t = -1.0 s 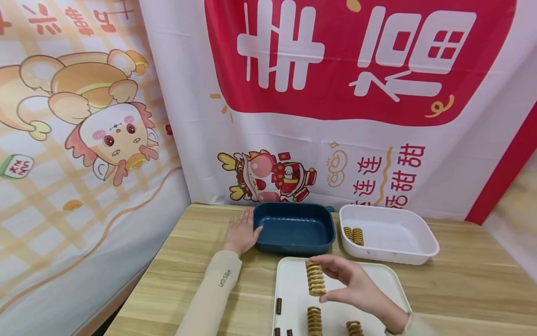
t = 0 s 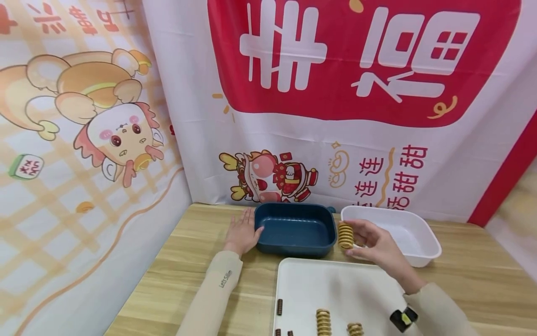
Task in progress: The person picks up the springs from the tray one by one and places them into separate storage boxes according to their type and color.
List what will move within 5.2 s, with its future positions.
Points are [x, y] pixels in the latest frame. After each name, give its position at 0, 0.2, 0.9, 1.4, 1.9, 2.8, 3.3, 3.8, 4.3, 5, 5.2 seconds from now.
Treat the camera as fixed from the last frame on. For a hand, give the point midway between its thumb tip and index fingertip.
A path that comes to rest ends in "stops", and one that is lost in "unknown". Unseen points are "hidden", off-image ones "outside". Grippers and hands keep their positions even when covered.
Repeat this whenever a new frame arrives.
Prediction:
large yellow coil spring: [346, 236] [355, 227] [367, 218] [371, 223] [371, 234] [368, 236] [374, 238] stops
right hand: [342, 236] [348, 224] [361, 217] [364, 224] [365, 235] [357, 235] [357, 228] [341, 245] [324, 286] [313, 316] [312, 321]

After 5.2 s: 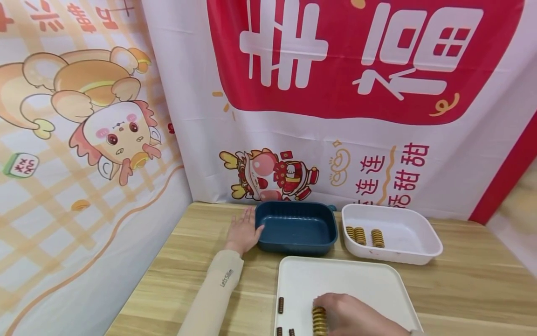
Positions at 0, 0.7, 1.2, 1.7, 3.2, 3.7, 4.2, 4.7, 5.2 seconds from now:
large yellow coil spring: [320, 321] [319, 322] [319, 319] [320, 311] [325, 280] [330, 277] [336, 269] [353, 255] [364, 245]
right hand: [313, 321] [312, 324] [312, 319] [312, 309] [322, 278] [327, 273] [332, 268] [349, 254] [360, 245]

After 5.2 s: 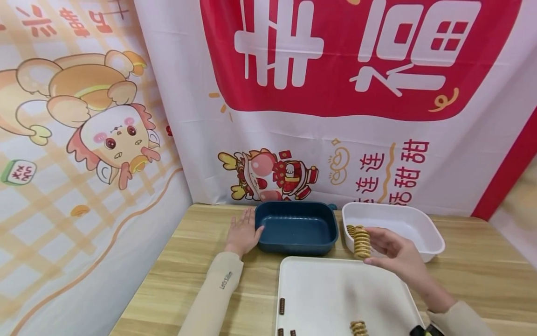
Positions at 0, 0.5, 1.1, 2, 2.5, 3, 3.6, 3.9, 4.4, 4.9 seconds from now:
large yellow coil spring: hidden [362, 231] [381, 217] [379, 234] [376, 234] [389, 237] stops
right hand: [360, 244] [369, 233] [383, 219] [378, 238] [372, 235] [367, 232] [356, 268] [354, 287] [347, 321] [349, 326]

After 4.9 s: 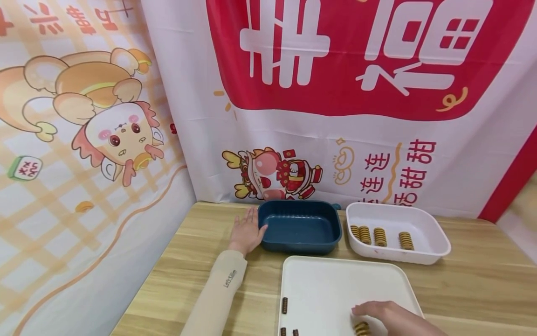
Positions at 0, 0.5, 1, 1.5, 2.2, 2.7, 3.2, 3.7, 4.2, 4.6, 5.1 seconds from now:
large yellow coil spring: [362, 329] [360, 330] [359, 331] [359, 331] [354, 310] [343, 286] [342, 281] [348, 273] [372, 246] [398, 229] [394, 236]
right hand: [352, 328] [349, 335] [347, 335] outside [343, 308] [336, 286] [337, 279] [343, 272] [369, 247] [390, 228] [386, 236]

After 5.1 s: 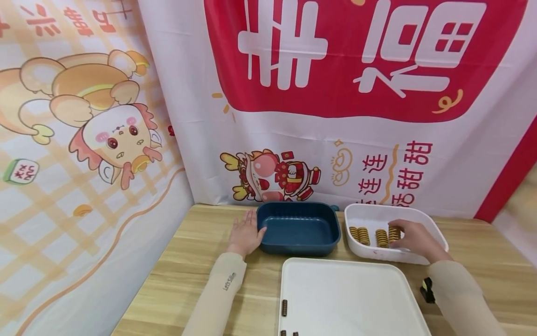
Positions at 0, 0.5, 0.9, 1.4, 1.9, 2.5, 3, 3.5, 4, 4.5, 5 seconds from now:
large yellow coil spring: [394, 236] [388, 238] [418, 244] stops
left hand: [257, 218] [257, 218] [257, 218] [257, 218] [257, 218] [261, 217] [286, 291] [281, 313] [283, 304] stops
right hand: [384, 236] [380, 241] [383, 232] [411, 228] stops

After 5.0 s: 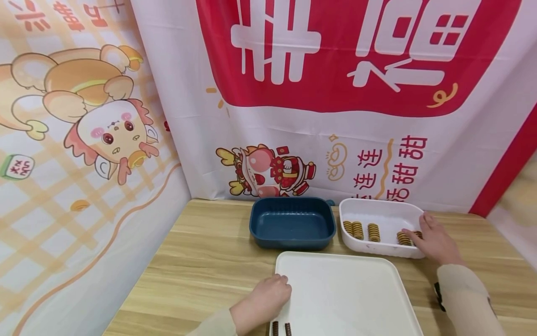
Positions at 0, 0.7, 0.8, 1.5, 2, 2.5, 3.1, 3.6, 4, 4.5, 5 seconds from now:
small brown coil spring: hidden [293, 290] [297, 285] [309, 263] [308, 261] [307, 257] [294, 241] [285, 227] [284, 220] [287, 221] [288, 222]
left hand: [276, 297] [293, 289] [297, 285] [306, 259] [305, 257] [303, 254] [292, 239] [286, 227] [284, 219] [286, 224] [288, 224]

